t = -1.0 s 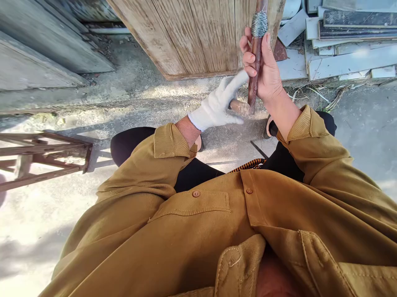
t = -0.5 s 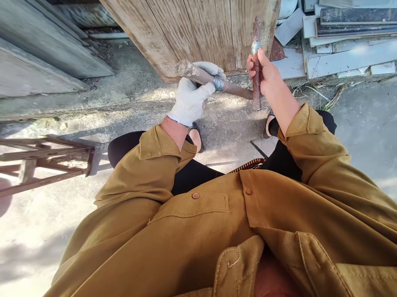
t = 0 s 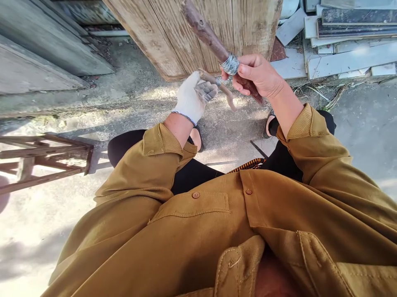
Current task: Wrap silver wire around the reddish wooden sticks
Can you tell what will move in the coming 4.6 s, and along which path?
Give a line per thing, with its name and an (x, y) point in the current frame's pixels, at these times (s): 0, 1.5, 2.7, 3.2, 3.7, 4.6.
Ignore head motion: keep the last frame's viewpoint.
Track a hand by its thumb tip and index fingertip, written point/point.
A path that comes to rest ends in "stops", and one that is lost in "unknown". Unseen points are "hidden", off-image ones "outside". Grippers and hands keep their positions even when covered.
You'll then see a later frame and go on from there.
straight reddish stick with wire coil: (230, 64) (238, 69) (241, 52) (245, 101) (231, 88) (239, 74)
bent brown stick with wire coil: (220, 85) (236, 101) (233, 116) (223, 111) (233, 106) (240, 100)
left hand: (203, 67)/(212, 80) (227, 120)/(230, 109) (240, 97)/(237, 103) (229, 104)/(230, 108) (233, 97)/(235, 100) (242, 97)/(244, 92)
right hand: (233, 63)/(237, 77) (241, 63)/(233, 76) (238, 51)/(240, 67) (238, 98)/(248, 95) (234, 94)/(244, 99) (242, 78)/(238, 89)

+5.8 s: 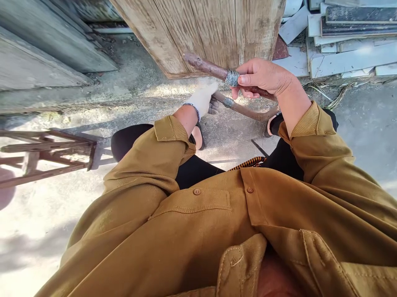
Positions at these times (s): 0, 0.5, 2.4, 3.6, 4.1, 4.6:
straight reddish stick with wire coil: (232, 78) (226, 71) (236, 51) (247, 34) (259, 24) (210, 71)
bent brown stick with wire coil: (237, 107) (218, 109) hidden (230, 87) (229, 77) (227, 82)
left hand: (227, 82)/(221, 97) (232, 83)/(231, 93) unknown
right hand: (229, 82)/(236, 91) (220, 69)/(231, 84) (225, 56)/(233, 64) (240, 22)/(240, 41) (256, 16)/(248, 35) (205, 66)/(208, 75)

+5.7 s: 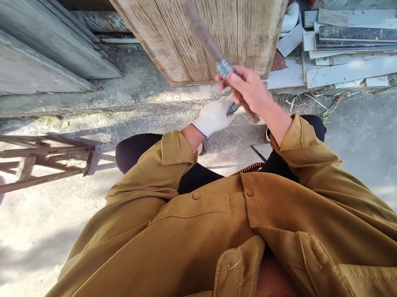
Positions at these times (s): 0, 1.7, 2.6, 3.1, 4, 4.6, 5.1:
straight reddish stick with wire coil: (224, 68) (230, 87) (242, 103) (255, 58) (243, 71) (243, 98) (248, 89)
bent brown stick with wire coil: (236, 105) (233, 113) (237, 104) (239, 98) (258, 114) (231, 122) (240, 130)
right hand: (223, 66)/(224, 73) (222, 86)/(230, 96) (244, 112)/(247, 114) (252, 66)/(252, 69) (248, 71)/(246, 84) (243, 103)/(250, 102) (240, 102)/(254, 109)

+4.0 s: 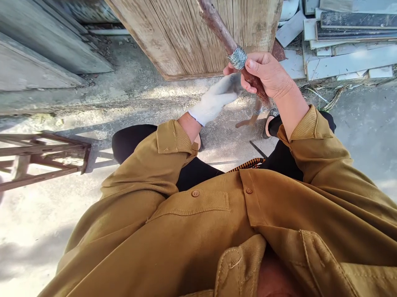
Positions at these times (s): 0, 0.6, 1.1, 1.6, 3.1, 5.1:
straight reddish stick with wire coil: (238, 59) (240, 91) (244, 78) (250, 71) (243, 83) (249, 83)
bent brown stick with wire coil: (256, 107) (228, 117) (237, 124) (244, 120) hidden (237, 106)
left hand: (243, 92)/(244, 84) (229, 108)/(230, 109) (241, 121)/(233, 121) (241, 128)/(251, 103) unknown
right hand: (243, 57)/(242, 74) (240, 96)/(248, 95) (235, 93)/(251, 101) (247, 74)/(250, 86) (238, 85)/(247, 97) (246, 85)/(248, 93)

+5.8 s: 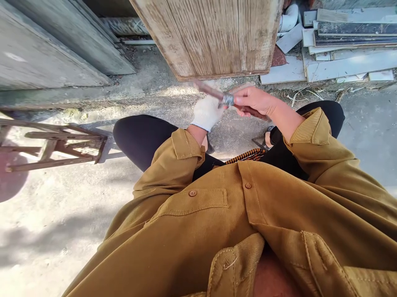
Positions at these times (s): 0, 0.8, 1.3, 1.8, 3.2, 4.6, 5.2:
straight reddish stick with wire coil: (228, 100) (251, 64) (234, 85) (250, 71) (231, 87) (272, 48) (278, 44)
bent brown stick with wire coil: (235, 99) (230, 96) (255, 115) (233, 116) (225, 105) hidden (233, 94)
left hand: (229, 106)/(226, 100) (219, 93)/(224, 101) (238, 103)/(236, 95) (242, 107)/(240, 110) (235, 105)/(227, 94) unknown
right hand: (222, 98)/(229, 101) (249, 65)/(252, 77) (230, 86)/(238, 96) (242, 66)/(250, 78) (226, 89)/(233, 97) (276, 46)/(263, 61) (283, 37)/(268, 54)

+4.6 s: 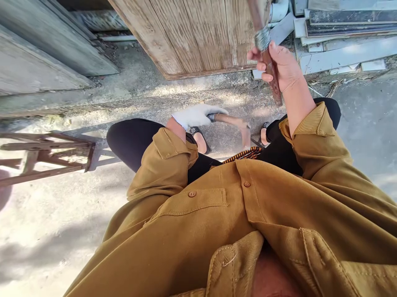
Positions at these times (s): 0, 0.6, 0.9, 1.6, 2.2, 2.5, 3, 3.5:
straight reddish stick with wire coil: (263, 40) (269, 36) (291, 19) (326, 18) (333, 25) (354, 31) (308, 27) (318, 37)
bent brown stick with wire coil: hidden (225, 91) (230, 84) (226, 86) (215, 85) (225, 90) (220, 122) (211, 108)
right hand: (267, 38)/(254, 55) (274, 29)/(259, 48) (298, 14)/(281, 23) (337, 10)/(325, 10) outside (391, 10)/outside (328, 9)/(296, 17) (321, 37)/(285, 53)

